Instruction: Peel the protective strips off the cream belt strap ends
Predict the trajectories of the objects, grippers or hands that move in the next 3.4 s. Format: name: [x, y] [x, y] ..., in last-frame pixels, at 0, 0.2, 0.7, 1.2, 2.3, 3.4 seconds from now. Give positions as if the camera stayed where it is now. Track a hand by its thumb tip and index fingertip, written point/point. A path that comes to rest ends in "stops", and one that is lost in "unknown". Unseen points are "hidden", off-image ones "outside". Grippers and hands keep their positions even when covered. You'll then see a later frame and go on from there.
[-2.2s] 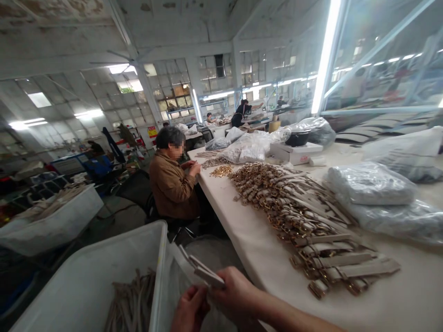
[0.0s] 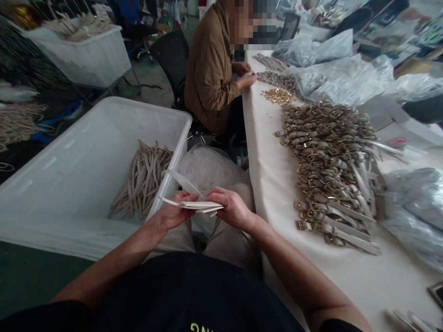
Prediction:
bundle of cream belt straps: [206, 207] [204, 205] [206, 203] [223, 191] [235, 170] [254, 166]
cream belt strap: [188, 187] [186, 185] [182, 195] [171, 212] [222, 189] hidden
left hand: [198, 195]/[193, 194] [200, 197]/[198, 195] [197, 206]/[200, 203] [162, 164]/[164, 158] [227, 187]/[223, 193] unknown
right hand: [207, 207]/[202, 209] [205, 203]/[198, 202] [201, 211]/[205, 211] [215, 209]/[208, 217] [221, 180]/[226, 184] [238, 166]/[233, 169]

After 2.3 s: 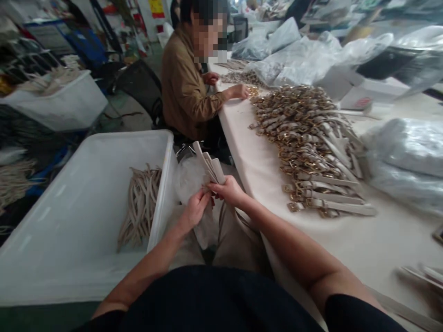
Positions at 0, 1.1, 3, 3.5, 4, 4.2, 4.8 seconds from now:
bundle of cream belt straps: [215, 172] [233, 163] [225, 166] [223, 169] [223, 168] [225, 164] [213, 175]
clear plastic protective strip: hidden hidden hidden hidden hidden [203, 191] [199, 199]
right hand: [204, 186]/[210, 188] [218, 168]/[215, 171] [215, 174]/[213, 175] [215, 179]/[212, 180] [214, 179]/[212, 180] [215, 176]/[214, 178] [202, 187]/[199, 187]

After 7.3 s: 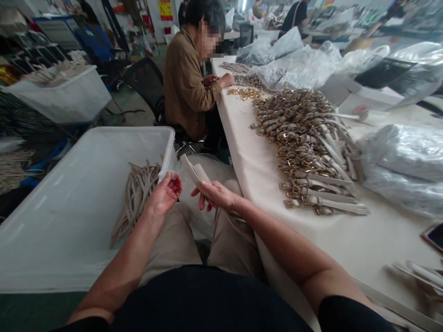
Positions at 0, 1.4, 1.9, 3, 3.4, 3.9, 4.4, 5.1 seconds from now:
bundle of cream belt straps: [199, 178] [199, 187] [193, 190] [173, 189] [180, 199] [185, 199] [191, 195] [196, 181]
cream belt strap: hidden [183, 181] [170, 190] [102, 194] [160, 208] [161, 209] [166, 205] [182, 204]
clear plastic protective strip: [168, 176] [167, 177] [145, 181] outside [109, 223] [137, 207] [137, 202] [156, 198]
left hand: [171, 172]/[174, 175] [186, 186]/[184, 187] [166, 185]/[161, 188] [101, 191]/[94, 191] [156, 208]/[152, 208] [161, 211]/[158, 212] [162, 204]/[156, 206] [173, 200]/[166, 203]
right hand: [198, 182]/[192, 197] [188, 197]/[186, 201] [190, 205]/[189, 208] [163, 209]/[165, 204] [180, 213]/[180, 213] [184, 214]/[183, 214] [188, 208]/[185, 207] [189, 193]/[188, 192]

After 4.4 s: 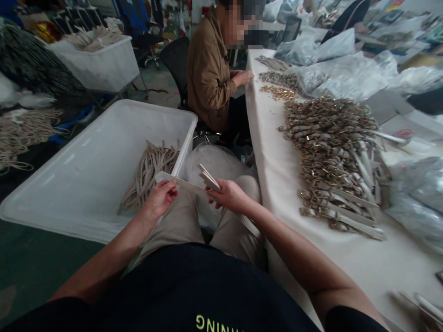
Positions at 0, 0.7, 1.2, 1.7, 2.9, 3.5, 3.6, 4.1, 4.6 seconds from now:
bundle of cream belt straps: [211, 182] [219, 170] [206, 194] [203, 192] [230, 163] [246, 154] [247, 153] [245, 156] [262, 151]
cream belt strap: [187, 186] [202, 188] [187, 181] [183, 184] [215, 205] [214, 187] [209, 193] [78, 189] [142, 140]
clear plastic protective strip: [162, 177] [180, 178] [176, 178] [174, 184] hidden hidden hidden hidden hidden
left hand: [184, 184]/[177, 185] [195, 183]/[187, 184] [191, 185]/[185, 187] [196, 191]/[198, 188] [213, 188]/[215, 186] [211, 204]/[210, 211] [206, 212]/[203, 215] [83, 176]/[93, 160] [147, 132]/[136, 124]
right hand: [206, 193]/[203, 191] [210, 179]/[208, 178] [207, 196]/[200, 196] [204, 197]/[206, 198] [217, 171]/[219, 172] [227, 164]/[231, 170] [229, 163]/[233, 168] [235, 161]/[229, 165] [253, 151]/[246, 155]

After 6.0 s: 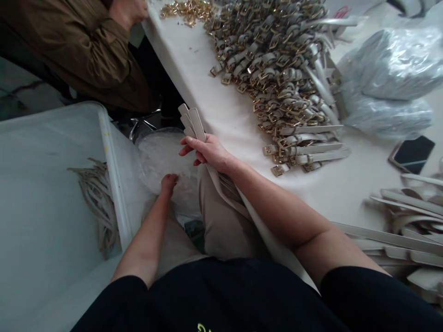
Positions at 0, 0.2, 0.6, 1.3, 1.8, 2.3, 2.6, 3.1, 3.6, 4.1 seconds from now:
bundle of cream belt straps: [195, 125] [193, 125] [170, 159] [168, 157] [170, 160] [170, 153] [161, 170] [153, 184] [155, 174] [152, 180]
clear plastic protective strip: hidden [169, 187] [135, 179] [168, 187] [172, 189] [150, 184] [89, 198] [94, 197] [126, 195] [73, 202]
right hand: [180, 134]/[181, 144] [182, 138]/[183, 146] [162, 178]/[168, 181] [163, 177]/[167, 177] [167, 176]/[169, 176] [165, 173]/[165, 177] [149, 185]/[157, 200] [143, 200]/[155, 209] [143, 191]/[152, 199] [147, 198]/[157, 200]

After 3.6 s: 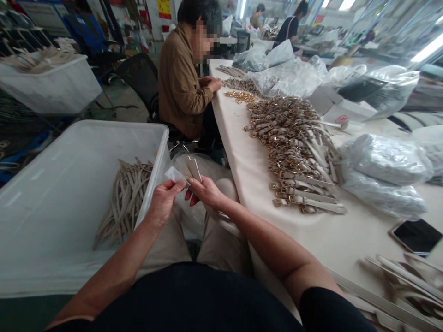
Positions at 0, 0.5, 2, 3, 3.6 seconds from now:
clear plastic protective strip: [175, 176] [151, 169] [152, 170] [178, 191] [153, 174]
left hand: [184, 182]/[181, 182] [156, 165]/[156, 171] [160, 170]/[159, 173] [195, 206]/[196, 207] [149, 164]/[149, 170]

